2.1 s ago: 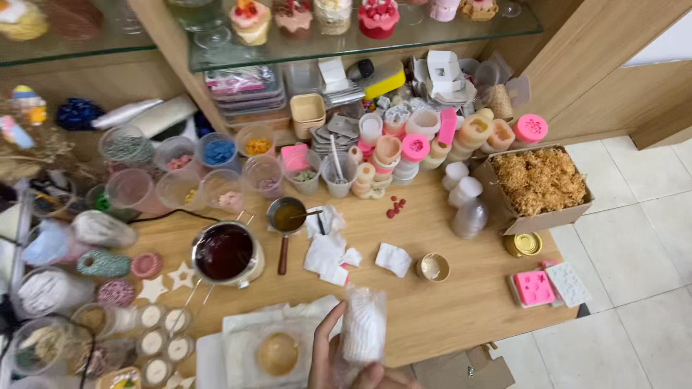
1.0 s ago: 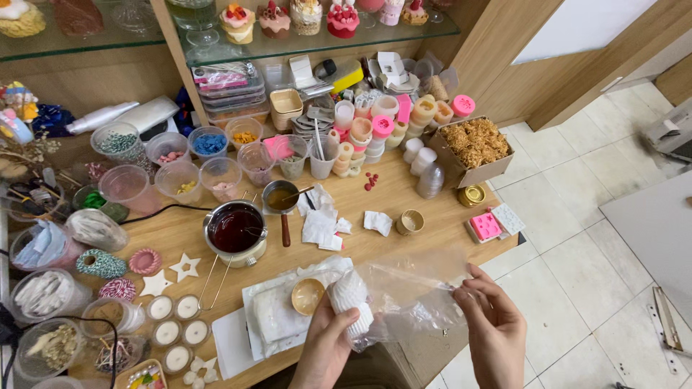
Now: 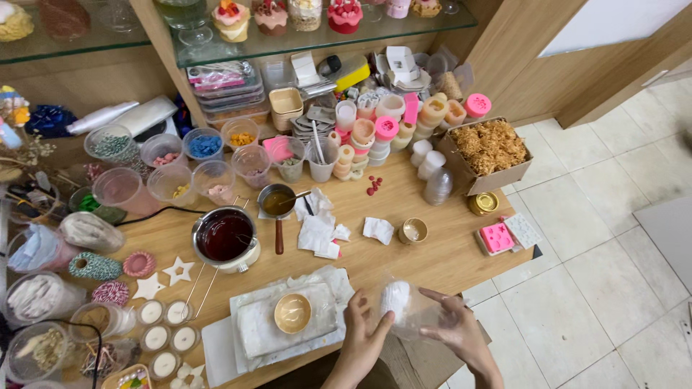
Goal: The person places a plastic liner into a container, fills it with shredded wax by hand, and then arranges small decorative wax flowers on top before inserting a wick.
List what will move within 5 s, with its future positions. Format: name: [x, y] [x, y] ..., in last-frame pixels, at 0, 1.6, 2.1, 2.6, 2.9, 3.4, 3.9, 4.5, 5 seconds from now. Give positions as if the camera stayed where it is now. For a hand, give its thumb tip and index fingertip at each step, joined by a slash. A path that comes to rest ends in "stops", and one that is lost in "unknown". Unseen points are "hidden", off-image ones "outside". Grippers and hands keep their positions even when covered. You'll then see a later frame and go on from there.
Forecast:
clear plastic bag of small white liners: [404, 307] [381, 275] stops
large white cupcake liner: hidden hidden hidden [408, 143] [320, 262] [279, 307] [282, 301] hidden hidden
right hand: [419, 331]/[424, 293] [483, 171]/[482, 158] [427, 164]/[426, 140] [405, 154]/[417, 129] [321, 277]/[328, 256] [278, 329]/[282, 302] [285, 337]/[284, 305] [485, 175]/[486, 167] [502, 159]/[508, 155]

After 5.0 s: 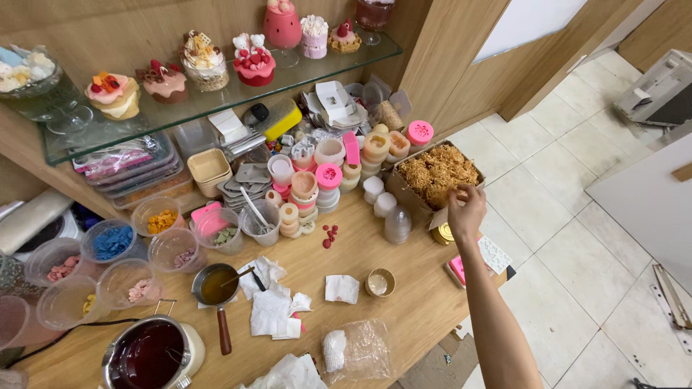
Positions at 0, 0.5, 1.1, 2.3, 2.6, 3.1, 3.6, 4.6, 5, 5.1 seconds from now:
clump of golden shreds: [458, 194] [476, 191] outside outside outside outside outside stops
right hand: [454, 191]/[459, 186] [484, 192]/[481, 179] outside outside outside outside [337, 325]/[345, 300] [400, 244]/[408, 240] outside outside

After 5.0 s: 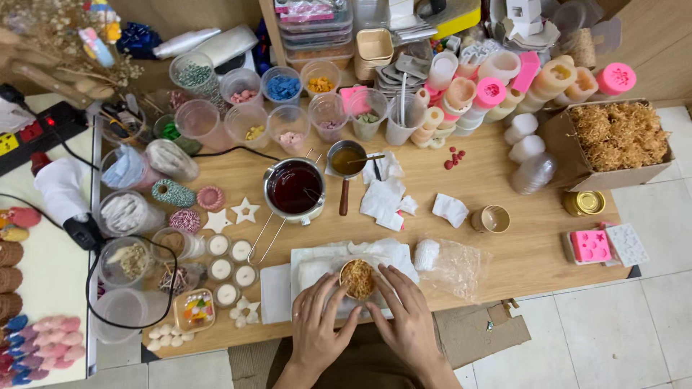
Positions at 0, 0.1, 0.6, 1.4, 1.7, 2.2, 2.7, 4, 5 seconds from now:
left hand: [354, 308]/[342, 286] [353, 314]/[340, 290] [357, 323]/[356, 290] [354, 322]/[352, 288] [356, 317]/[353, 281] [344, 319]/[338, 288] [358, 321]/[355, 292] [349, 313]/[356, 292] [351, 326]/[356, 297]
right hand: [373, 303]/[378, 274] [370, 305]/[375, 277] [372, 298]/[370, 281] [373, 299]/[368, 284] [375, 299]/[364, 281] [369, 296]/[368, 279] [365, 294]/[367, 283] [374, 311]/[372, 288] [373, 311]/[364, 284]

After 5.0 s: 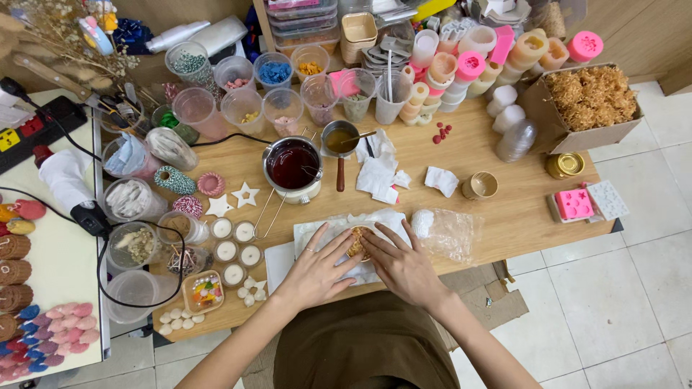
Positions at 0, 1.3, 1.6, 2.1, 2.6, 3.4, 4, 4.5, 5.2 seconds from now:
clear plastic bag of small white liners: [443, 231] [449, 228] [499, 271] [478, 272] [456, 265] [450, 277] [452, 283] [464, 278] [449, 245]
left hand: [355, 280]/[359, 253] [437, 306]/[432, 288] [433, 252]/[432, 257] [427, 255]/[446, 246] [404, 238]/[409, 230] [413, 245]/[421, 274] [420, 252]/[423, 284] [439, 253]/[453, 261] [408, 215]/[421, 211]
right hand: [376, 263]/[365, 239] [488, 243]/[492, 244] [536, 259]/[532, 258] [554, 285]/[555, 269] [503, 301]/[499, 263] [450, 295]/[458, 253] [458, 290]/[460, 263] [474, 273]/[477, 255] [520, 258]/[515, 251]

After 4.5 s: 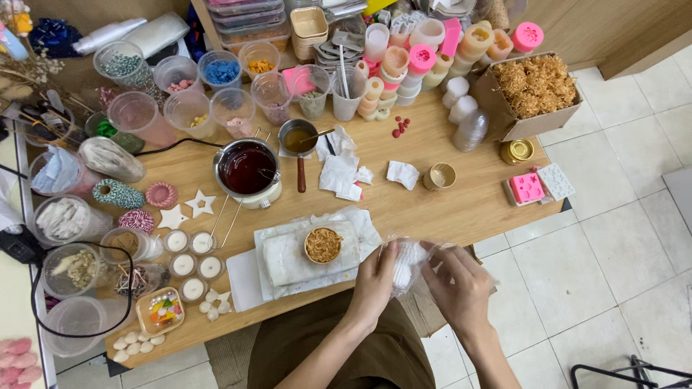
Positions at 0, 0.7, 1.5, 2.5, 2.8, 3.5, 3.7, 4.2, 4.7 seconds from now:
clear plastic bag of small white liners: [419, 267] [407, 236] [395, 138] [385, 149] stops
short stack of small white liners: hidden [464, 242] hidden [393, 224] [388, 218] stops
left hand: [392, 245]/[407, 252] [360, 210]/[375, 205] [311, 231]/[324, 219] [277, 266]/[296, 252] [258, 265]/[277, 252] [206, 285]/[216, 276] [261, 282]/[236, 262] [334, 266]/[304, 216] [325, 265]/[288, 215]
right hand: [426, 262]/[427, 244] [469, 243]/[465, 237] [417, 154]/[414, 155] [394, 223]/[407, 217] [404, 219]/[412, 210] [381, 214]/[390, 206] [392, 213]/[399, 210] [407, 216]/[412, 212] [413, 209]/[412, 202]

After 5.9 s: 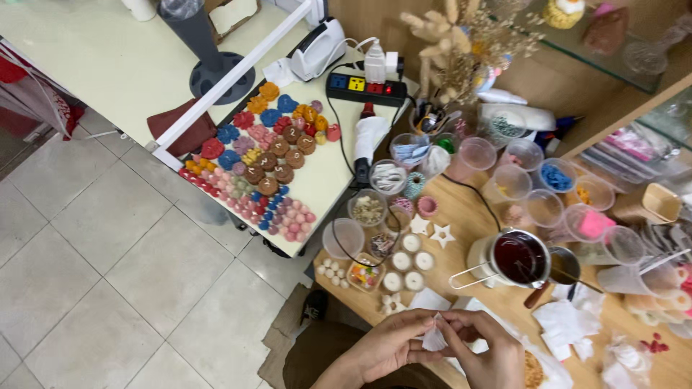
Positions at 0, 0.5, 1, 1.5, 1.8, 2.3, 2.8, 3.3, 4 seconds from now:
single small white liner: [435, 336] [263, 264] [263, 260] [273, 255] [289, 245] [322, 257] [385, 296] [495, 367] outside
small pink wax decoration: hidden hidden hidden hidden hidden [325, 254] [386, 294] [496, 368] [579, 387]
left hand: [424, 319]/[442, 321] [250, 256]/[270, 253] [251, 252]/[271, 247] [261, 248]/[280, 248] [285, 246]/[304, 246] [319, 251]/[337, 254] [379, 285]/[392, 295] [474, 349]/[483, 363] outside/[540, 380]
right hand: [442, 327]/[447, 313] [300, 243]/[305, 234] [287, 233]/[289, 223] [284, 226]/[284, 220] [288, 248]/[287, 237] [315, 265]/[328, 238] [371, 301]/[398, 273] [493, 367]/[511, 348] outside/[579, 376]

